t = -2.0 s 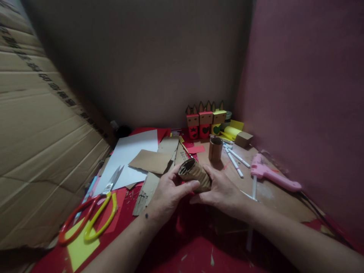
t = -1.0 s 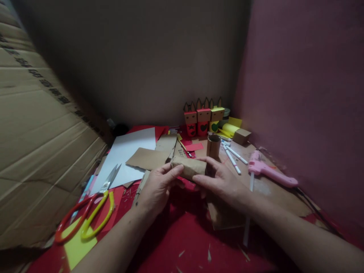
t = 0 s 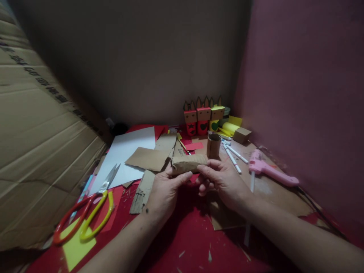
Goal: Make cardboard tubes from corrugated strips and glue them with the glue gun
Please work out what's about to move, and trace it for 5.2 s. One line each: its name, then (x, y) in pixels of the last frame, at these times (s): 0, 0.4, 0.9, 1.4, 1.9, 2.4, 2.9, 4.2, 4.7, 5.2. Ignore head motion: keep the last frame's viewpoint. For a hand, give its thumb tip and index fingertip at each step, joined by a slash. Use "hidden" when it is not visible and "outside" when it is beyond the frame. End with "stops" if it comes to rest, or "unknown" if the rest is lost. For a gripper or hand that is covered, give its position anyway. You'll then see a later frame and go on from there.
rolled corrugated cardboard tube: (189, 165) (189, 164) (189, 162) (188, 162) (202, 173) (196, 166) (188, 177) (200, 179) (198, 180) (202, 174)
scissors with red and yellow handles: (94, 203) (94, 203) (94, 203) (94, 203) (94, 203) (94, 203) (94, 203) (94, 203) (119, 210) (149, 218)
left hand: (192, 172)/(193, 164) (193, 173)/(195, 166) (189, 170)/(190, 164) (185, 168)/(188, 165) (189, 172)/(202, 179) (182, 172)/(180, 156) (185, 191)/(184, 181) (106, 194)/(108, 187) unknown
right hand: (198, 167)/(197, 171) (197, 166)/(197, 171) (198, 168)/(203, 172) (199, 169)/(199, 168) (196, 185)/(205, 152) (190, 179)/(189, 167) (191, 189)/(183, 169) (195, 192)/(195, 179) (195, 190)/(194, 173) (199, 177)/(199, 158)

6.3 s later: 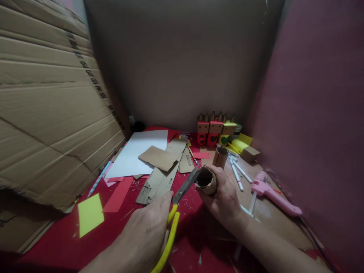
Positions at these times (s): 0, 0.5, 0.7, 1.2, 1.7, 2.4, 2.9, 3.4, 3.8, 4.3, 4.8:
rolled corrugated cardboard tube: (206, 182) (206, 182) (209, 178) (209, 181) (205, 182) (195, 192) (200, 193) (203, 195) (210, 192) (218, 192) (227, 201)
scissors with red and yellow handles: (173, 208) (172, 207) (162, 195) (163, 186) (191, 179) (170, 175) (163, 173) (165, 168) (171, 174) (171, 187) (172, 207)
left hand: (165, 217)/(174, 192) (167, 218)/(176, 204) (164, 206)/(170, 193) (177, 193)/(174, 185) (197, 195)/(193, 171) (187, 192)/(186, 183) (186, 182)/(183, 169) (186, 176)/(182, 163) (183, 185)/(181, 182) unknown
right hand: (202, 186)/(206, 168) (202, 185)/(205, 168) (202, 184)/(207, 166) (209, 172)/(205, 164) (209, 170)/(204, 170) (202, 200)/(193, 170) (193, 216)/(197, 194) (195, 209)/(193, 190) (208, 183)/(200, 184) (230, 183)/(204, 178) (234, 187)/(212, 193)

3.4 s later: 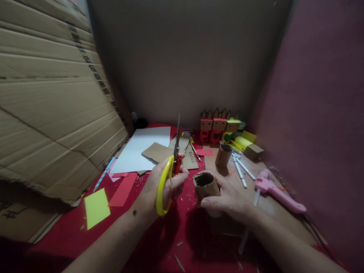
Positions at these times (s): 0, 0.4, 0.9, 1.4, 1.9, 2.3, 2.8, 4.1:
rolled corrugated cardboard tube: (208, 191) (215, 188) (224, 188) (232, 197) (227, 196) (220, 190) (217, 188) (215, 187)
scissors with red and yellow handles: (172, 163) (173, 171) (173, 184) (174, 203) (178, 202) (177, 202) (177, 202) hidden
left hand: (191, 171)/(187, 159) (188, 181)/(185, 178) unknown
right hand: (201, 204)/(198, 186) (213, 179)/(205, 180) (235, 179)/(209, 174) (239, 183)/(217, 189) (235, 194)/(214, 186) (220, 194)/(209, 180) (208, 195)/(204, 178) (209, 197)/(205, 180)

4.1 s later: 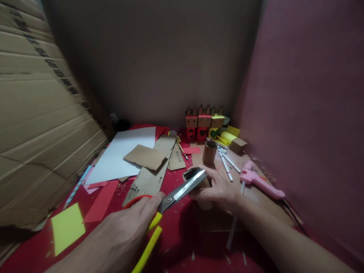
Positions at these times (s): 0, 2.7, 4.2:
rolled corrugated cardboard tube: (200, 187) (194, 181) (192, 183)
right hand: (193, 198)/(189, 181) (191, 197)/(190, 182) (186, 201)/(185, 184)

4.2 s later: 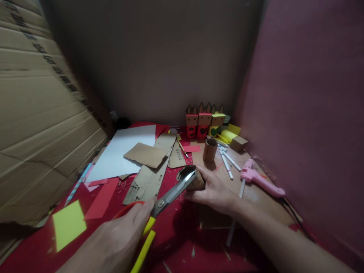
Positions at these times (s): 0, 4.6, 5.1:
right hand: (187, 199)/(186, 182) (191, 185)/(190, 172) (189, 186)/(191, 173)

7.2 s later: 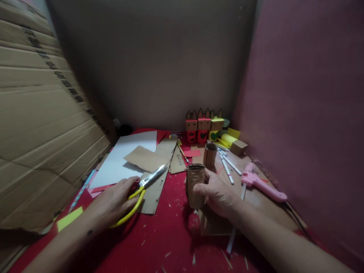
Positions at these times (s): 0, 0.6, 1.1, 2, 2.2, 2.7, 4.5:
rolled corrugated cardboard tube: (196, 186) (195, 189) (193, 185) (189, 184) (189, 183) (191, 185) (195, 182)
scissors with red and yellow handles: (141, 195) (136, 189) (136, 189) (136, 189) (136, 189) (136, 189) (130, 195)
right hand: (193, 191)/(192, 175) (186, 200)/(184, 180) (183, 202)/(186, 179) (190, 197)/(187, 173) (192, 196)/(188, 172) (193, 196)/(189, 170) (186, 194)/(192, 185)

